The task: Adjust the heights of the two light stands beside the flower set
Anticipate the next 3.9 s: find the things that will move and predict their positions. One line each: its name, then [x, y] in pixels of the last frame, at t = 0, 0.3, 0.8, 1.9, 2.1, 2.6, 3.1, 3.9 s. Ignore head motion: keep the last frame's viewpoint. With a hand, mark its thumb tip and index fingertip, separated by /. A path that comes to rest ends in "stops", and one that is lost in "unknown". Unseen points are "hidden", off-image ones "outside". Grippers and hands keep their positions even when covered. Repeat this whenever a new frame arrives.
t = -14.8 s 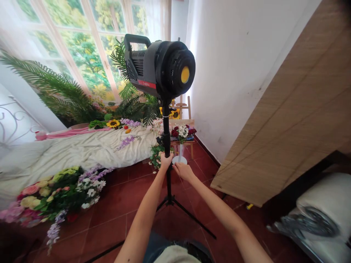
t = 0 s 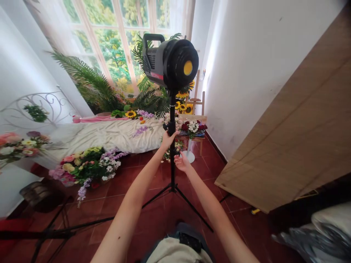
black LED studio light on tripod stand: [172, 119] [171, 120] [169, 119] [169, 130] [170, 130] [171, 132] stops
left hand: [177, 132]/[176, 131] [178, 131]/[176, 135] [175, 130]/[174, 131] [176, 138]/[175, 141] [176, 139]/[174, 142] [177, 142]/[176, 144] stops
right hand: [180, 152]/[178, 156] [179, 151]/[182, 157] [177, 152]/[180, 156] [182, 158]/[183, 161] [181, 158]/[183, 161] [178, 154]/[182, 154] [177, 153]/[179, 154] [179, 153]/[181, 152]

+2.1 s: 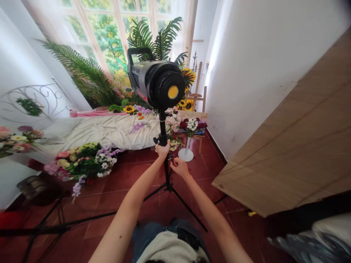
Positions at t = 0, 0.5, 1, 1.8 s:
right hand: [173, 163]/[175, 166] [169, 159]/[174, 158] [168, 158]/[171, 158] [171, 157]/[173, 156]

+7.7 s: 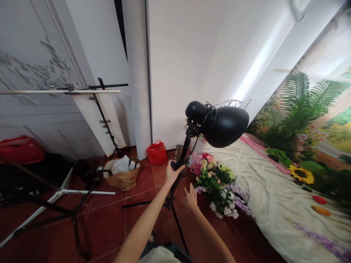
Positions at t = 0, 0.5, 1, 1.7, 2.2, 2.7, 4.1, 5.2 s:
black dome-shade lamp on tripod stand: [184, 152] [184, 153] [185, 151] [192, 130] [187, 144] [186, 146] stops
left hand: [184, 167]/[178, 163] [177, 180]/[173, 171] [182, 170]/[182, 170] [184, 170]/[183, 168] [183, 169]/[183, 169] stops
right hand: [186, 199]/[186, 185] [177, 174]/[181, 165] [176, 163]/[176, 161] [180, 144]/[181, 144] [177, 156]/[178, 155] [187, 177]/[184, 169] [184, 166]/[185, 171] [185, 166]/[186, 170]

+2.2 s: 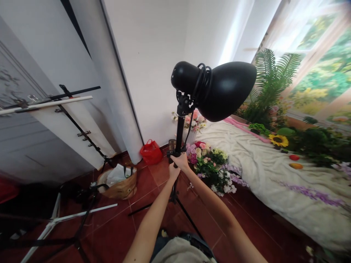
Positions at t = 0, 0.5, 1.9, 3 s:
right hand: [172, 155]/[172, 154] [186, 173]/[181, 166] [181, 162]/[182, 166] [182, 162]/[183, 166]

